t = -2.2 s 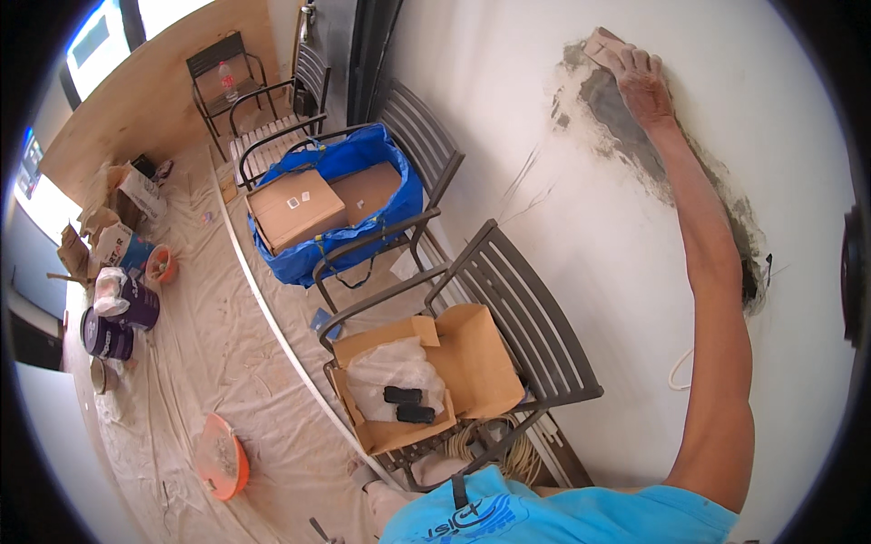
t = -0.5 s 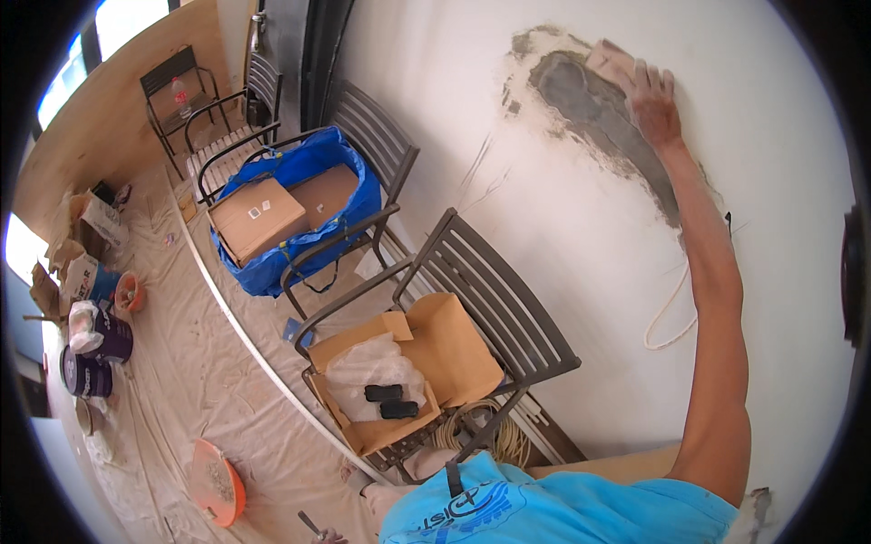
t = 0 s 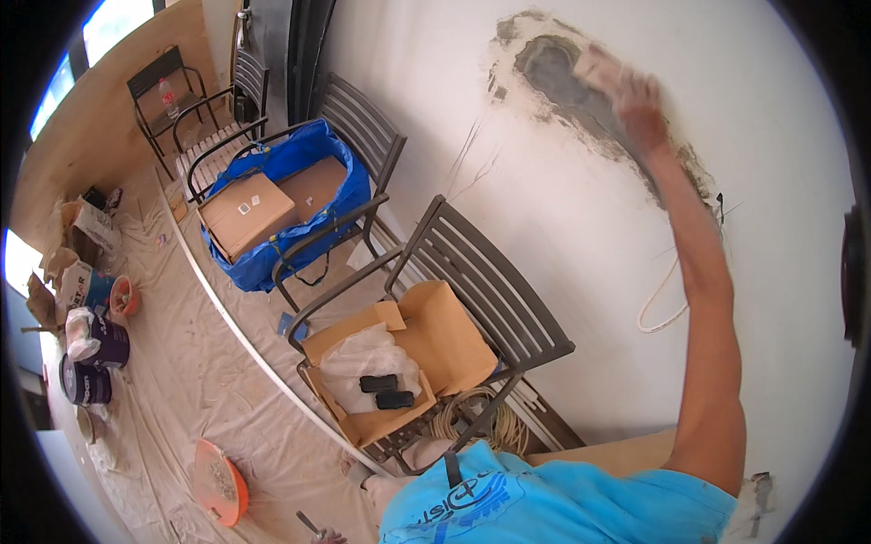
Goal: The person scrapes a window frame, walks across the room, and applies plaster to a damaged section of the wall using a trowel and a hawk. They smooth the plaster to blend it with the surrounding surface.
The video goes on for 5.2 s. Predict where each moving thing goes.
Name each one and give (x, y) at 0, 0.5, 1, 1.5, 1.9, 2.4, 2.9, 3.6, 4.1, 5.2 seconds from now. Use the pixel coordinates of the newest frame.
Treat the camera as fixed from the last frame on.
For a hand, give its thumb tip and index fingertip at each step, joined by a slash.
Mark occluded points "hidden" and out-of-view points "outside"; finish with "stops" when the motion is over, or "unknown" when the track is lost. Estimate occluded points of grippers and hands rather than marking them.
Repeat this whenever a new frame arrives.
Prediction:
reddish sanding block: (611, 79) (604, 102) (588, 102) (597, 125) (620, 126) (625, 164) (625, 151) (638, 172) (634, 194) (664, 124)
putty knife with green handle: (313, 528) (310, 519) (307, 515) (305, 508) (312, 511) (301, 509) (299, 504) (284, 497) (281, 492) (278, 480)
left hand: (326, 530)/(333, 534) (321, 519)/(324, 519) (319, 516)/(323, 518) (323, 513)/(326, 512) (327, 511)/(332, 515) (313, 507)/(320, 513) (311, 502)/(318, 513) (296, 497)/(306, 506) (295, 488)/(305, 497) (295, 484)/(301, 490)
right hand: (623, 97)/(609, 72) (609, 117)/(594, 96) (578, 103)/(571, 88) (590, 114)/(573, 95) (620, 123)/(606, 107) (620, 153)/(606, 139) (621, 143)/(604, 123) (631, 170)/(618, 154) (626, 193)/(614, 179) (655, 137)/(640, 109)

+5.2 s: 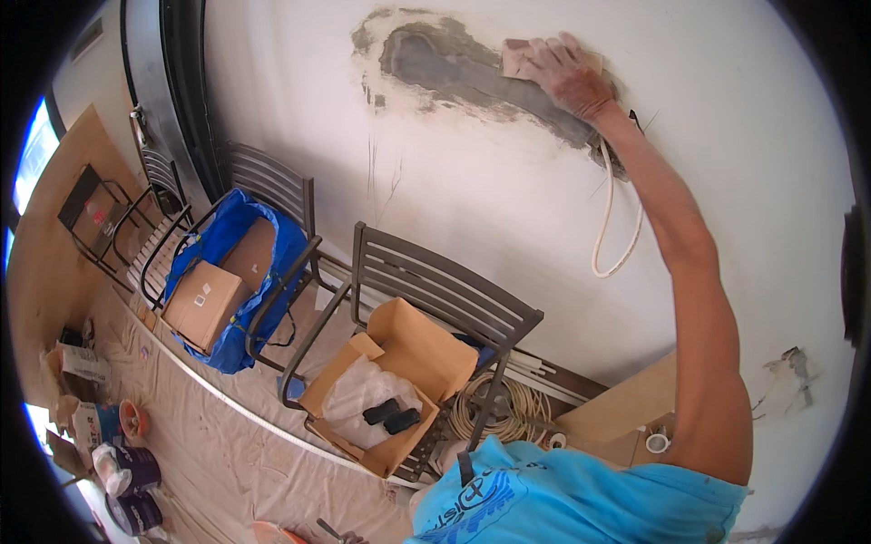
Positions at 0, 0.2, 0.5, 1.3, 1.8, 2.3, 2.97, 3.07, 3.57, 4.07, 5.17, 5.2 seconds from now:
reddish sanding block: (547, 63) (548, 128) (539, 52) (477, 76) (436, 29) (415, 11) (458, 112) (465, 112) (493, 108) (449, 76) (543, 149) (544, 152)
putty knife with green handle: (333, 533) (334, 529) (337, 538) (359, 537) outside outside outside outside outside outside outside outside
left hand: (350, 530)/(357, 533) (352, 525)/(360, 529) (351, 536)/(357, 538) (368, 535)/(379, 540) outside outside outside outside outside outside outside outside
right hand: (543, 79)/(516, 59) (537, 126)/(516, 117) (533, 67)/(512, 50) (463, 70)/(440, 61) (430, 33)/(405, 19) (409, 32)/(387, 19) (445, 113)/(422, 102) (462, 111)/(436, 101) (488, 109)/(459, 98) (445, 83)/(422, 73) (538, 149)/(518, 144) (539, 152)/(519, 148)

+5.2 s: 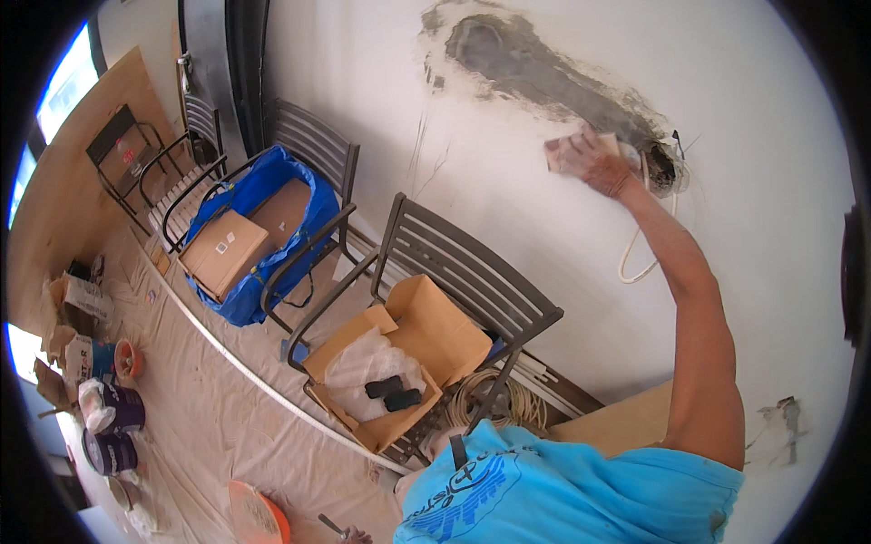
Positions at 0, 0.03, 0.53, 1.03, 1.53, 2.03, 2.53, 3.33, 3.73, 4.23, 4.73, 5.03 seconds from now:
reddish sanding block: (581, 154) (582, 157) (591, 148) (598, 152) (599, 133) (594, 113) (573, 192) (490, 258) (442, 322) (435, 338) (447, 338) (455, 343)
putty knife with green handle: (336, 529) (336, 529) (312, 517) (312, 510) (309, 497) (311, 503) (316, 510) (330, 399) (399, 348) (411, 346) (420, 354) (425, 349)
left hand: (343, 523)/(359, 528) (342, 523)/(357, 528) (322, 514)/(334, 519) (321, 504)/(332, 509) (316, 495)/(325, 499) (319, 497)/(327, 500) (327, 500)/(335, 503) (351, 387)/(357, 390) (418, 336)/(422, 321) (438, 358)/(433, 348) (449, 376)/(440, 367) (456, 382)/(444, 372)
right hand: (576, 153)/(559, 146) (577, 156)/(559, 149) (587, 145)/(567, 138) (595, 151)/(577, 143) (594, 139)/(581, 132) (593, 126)/(577, 117) (565, 205)/(553, 200) (506, 234)/(477, 234) (460, 299)/(436, 290) (438, 338)/(431, 311) (425, 368)/(429, 325) (432, 369)/(431, 338)

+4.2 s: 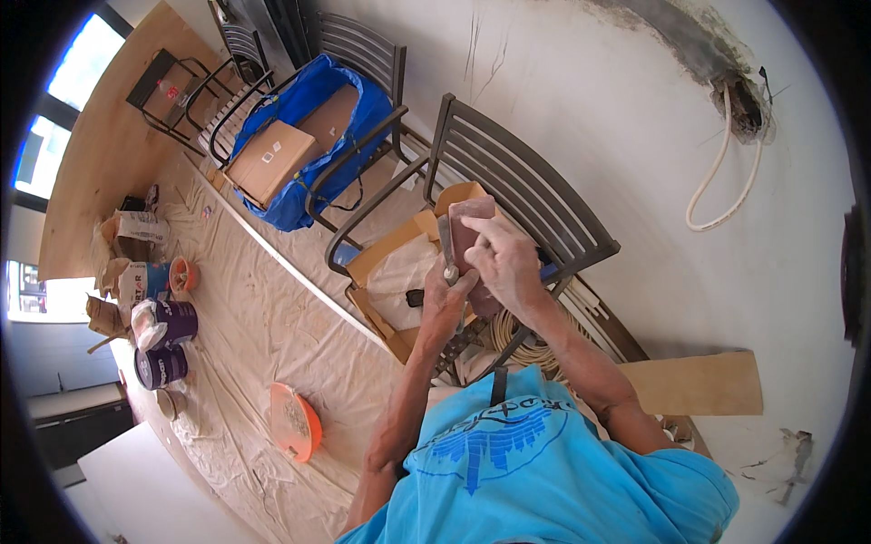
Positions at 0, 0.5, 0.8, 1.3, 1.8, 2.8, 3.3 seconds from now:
reddish sanding block: (474, 250) (490, 252) (497, 259) (495, 285) (484, 299) (405, 309) (455, 190)
putty knife with green handle: (448, 256) (458, 265) (464, 261) (476, 311) (548, 286) hidden hidden
left hand: (475, 273)/(472, 260) (486, 295)/(479, 282) (492, 302)/(482, 289) (439, 303)/(488, 298) (458, 288)/(487, 281) (408, 307)/(422, 308) (457, 195)/(458, 179)
right hand: (475, 251)/(470, 220) (458, 282)/(468, 235) (467, 283)/(469, 250) (495, 292)/(491, 267) (556, 257)/(536, 224) unknown

